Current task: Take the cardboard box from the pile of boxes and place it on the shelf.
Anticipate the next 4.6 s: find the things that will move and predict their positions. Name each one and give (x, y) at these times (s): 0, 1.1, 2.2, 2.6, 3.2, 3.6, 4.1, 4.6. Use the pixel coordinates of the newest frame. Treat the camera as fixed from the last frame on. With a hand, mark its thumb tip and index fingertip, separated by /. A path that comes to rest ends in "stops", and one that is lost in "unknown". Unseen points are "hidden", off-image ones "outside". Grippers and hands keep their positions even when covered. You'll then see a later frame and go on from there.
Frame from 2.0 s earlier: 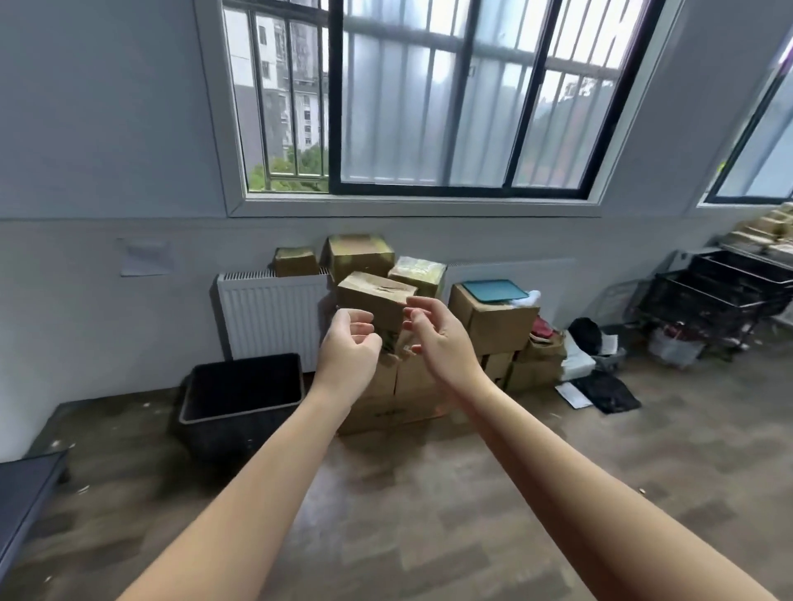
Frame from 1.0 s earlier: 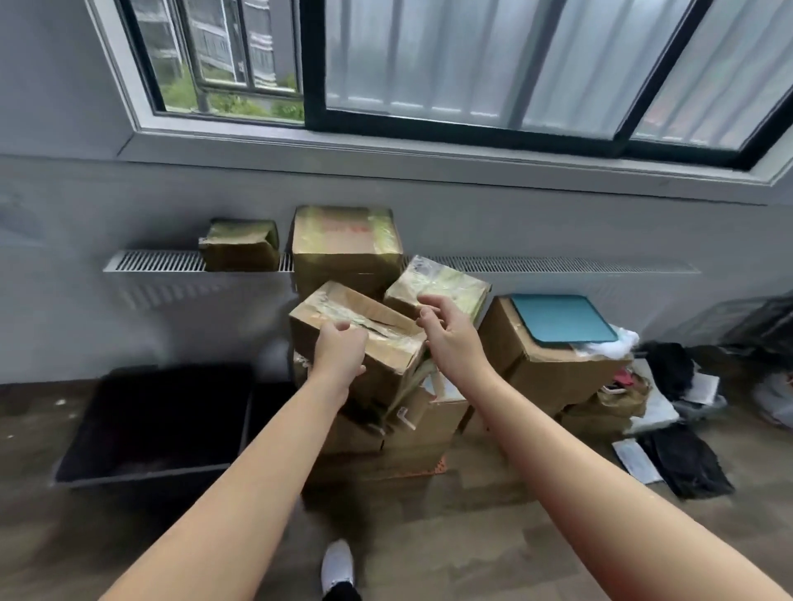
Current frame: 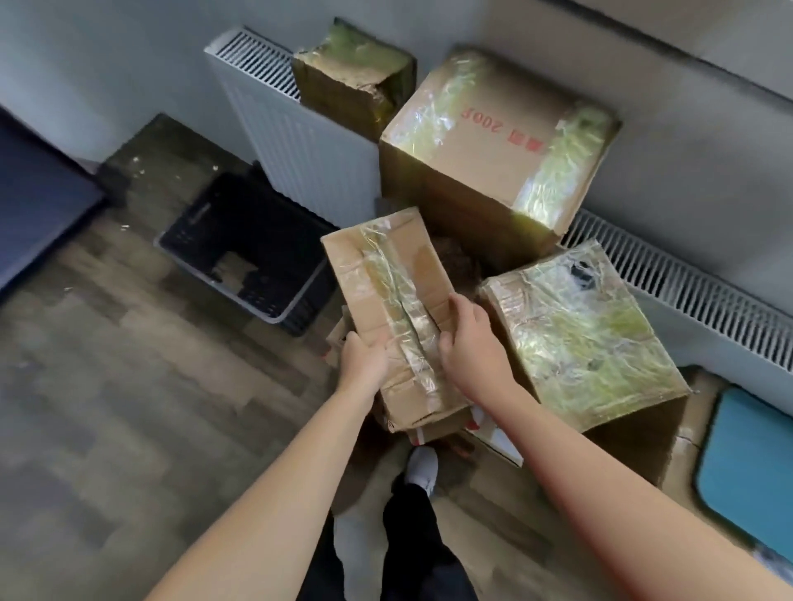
long brown cardboard box with shipping label: (396, 316) (245, 273) (227, 251) (201, 232) (118, 192) (58, 192) outside outside
left hand: (381, 332)/(367, 332) (144, 314)/(130, 292) (89, 309)/(130, 298) (84, 319)/(116, 293) outside outside outside unknown
right hand: (443, 329)/(451, 292) (252, 282)/(295, 269) (236, 222)/(281, 232) (197, 198)/(243, 176) (143, 177)/(210, 159) outside/(136, 99) outside unknown

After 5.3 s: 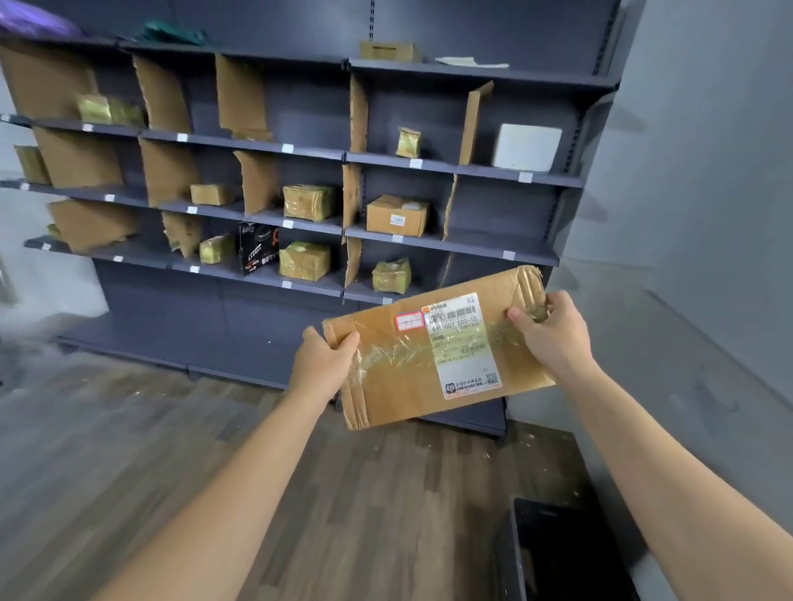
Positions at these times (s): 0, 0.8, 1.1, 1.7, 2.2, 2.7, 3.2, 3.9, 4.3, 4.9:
long brown cardboard box with shipping label: (437, 348) (274, 211) (269, 191) (274, 154) (268, 122) (277, 121) (289, 123) (279, 120) (279, 120) hidden
left hand: (354, 330)/(329, 337) (196, 193)/(202, 196) (206, 176)/(209, 177) (230, 141)/(229, 136) (244, 118)/(234, 101) (260, 118)/(247, 103) (270, 117)/(260, 111) (271, 123)/(266, 115) (304, 143)/(306, 138) (363, 219)/(370, 213)
right hand: (511, 305)/(537, 298) (333, 186)/(360, 188) (324, 174)/(342, 179) (315, 148)/(325, 144) (305, 113)/(317, 110) (300, 114)/(318, 102) (311, 113)/(330, 106) (309, 126)/(322, 126) (313, 143)/(317, 142) (368, 212)/(372, 208)

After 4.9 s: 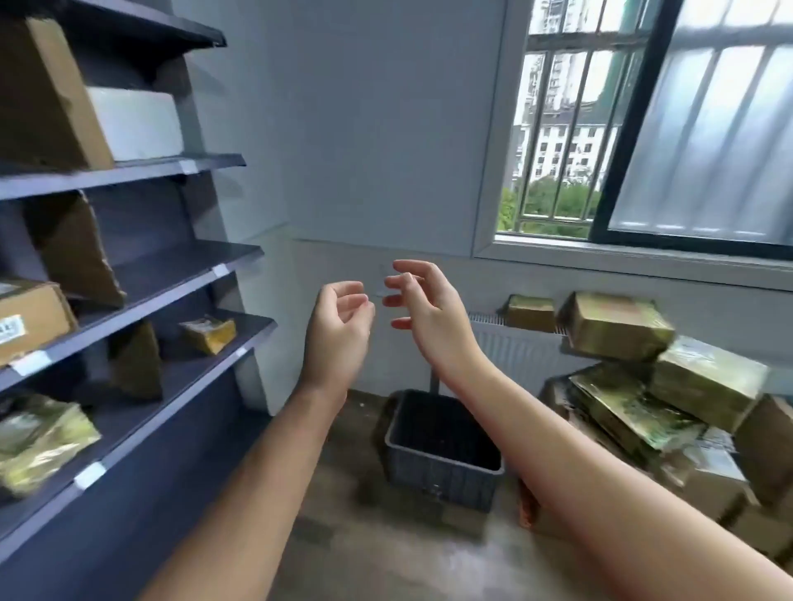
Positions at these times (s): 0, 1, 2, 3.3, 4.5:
cardboard box wrapped in yellowish tape: (706, 380) (706, 380) (695, 384) (645, 382) (607, 313)
left hand: (366, 301)/(363, 285) (668, 293)/(674, 291) (712, 357)/(696, 370) (631, 358)/(618, 377) (612, 278)/(603, 280)
right hand: (404, 278)/(392, 270) (706, 295)/(697, 291) (731, 334)/(725, 333) (661, 319)/(657, 319) (622, 284)/(620, 270)

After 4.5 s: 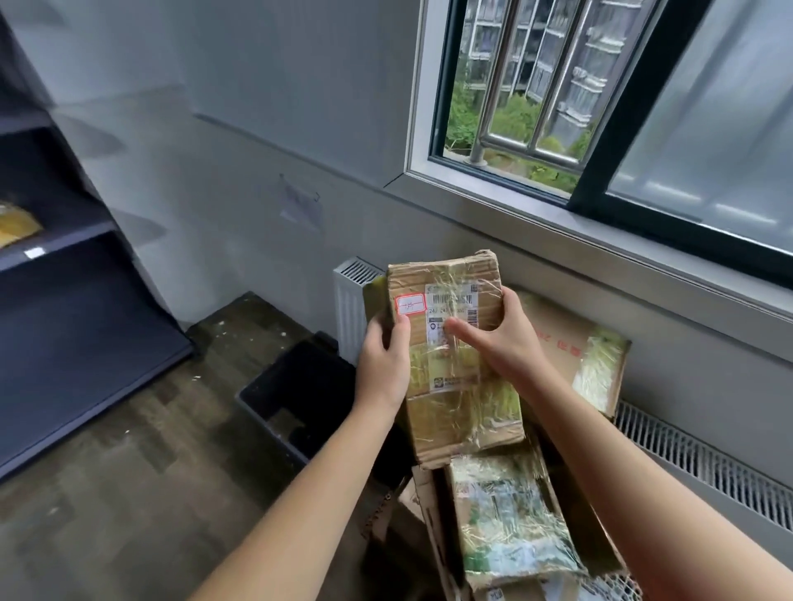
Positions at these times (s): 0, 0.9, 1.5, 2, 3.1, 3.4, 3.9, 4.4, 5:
cardboard box wrapped in yellowish tape: (454, 357) (92, 434) hidden hidden hidden hidden hidden hidden hidden
left hand: (404, 313)/(406, 307) outside unknown
right hand: (444, 324)/(477, 292) (74, 362)/(127, 263) unknown

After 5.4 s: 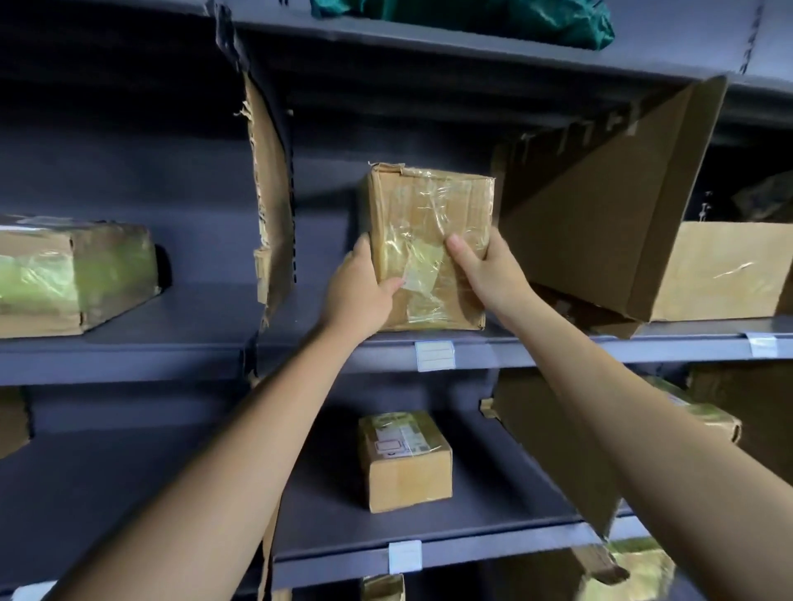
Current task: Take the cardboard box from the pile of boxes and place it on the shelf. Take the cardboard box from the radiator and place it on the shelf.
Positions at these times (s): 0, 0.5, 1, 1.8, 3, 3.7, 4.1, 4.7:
left hand: (403, 274)/(373, 236) (391, 267)/(375, 205) (761, 401)/(763, 347) unknown
right hand: (440, 233)/(456, 225) (478, 250)/(495, 242) outside unknown

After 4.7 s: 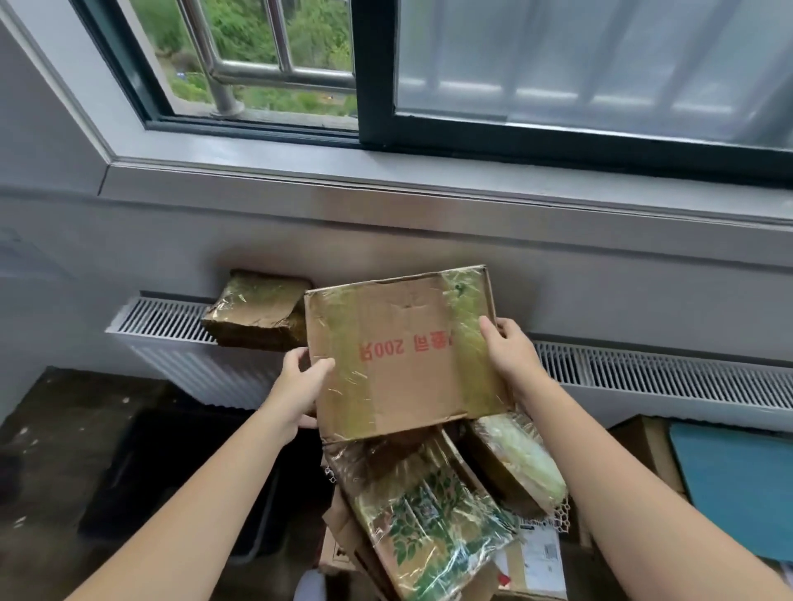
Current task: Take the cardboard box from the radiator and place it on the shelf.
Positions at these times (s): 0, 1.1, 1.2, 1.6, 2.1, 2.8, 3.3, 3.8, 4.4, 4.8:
wide cardboard box with red print and two tape bands: (406, 353) (320, 290) (318, 297) (304, 285) (285, 268) (223, 315) (50, 434) outside hidden hidden
left hand: (331, 356)/(318, 355) (132, 328)/(179, 305) (112, 325)/(167, 312) (159, 324)/(159, 312) (132, 338)/(114, 300) (2, 349)/outside outside outside unknown
right hand: (484, 316)/(488, 319) (450, 218)/(405, 273) (451, 218)/(401, 272) (428, 224)/(386, 249) (399, 237)/(376, 244) (316, 248)/(298, 245) (4, 268)/outside outside unknown

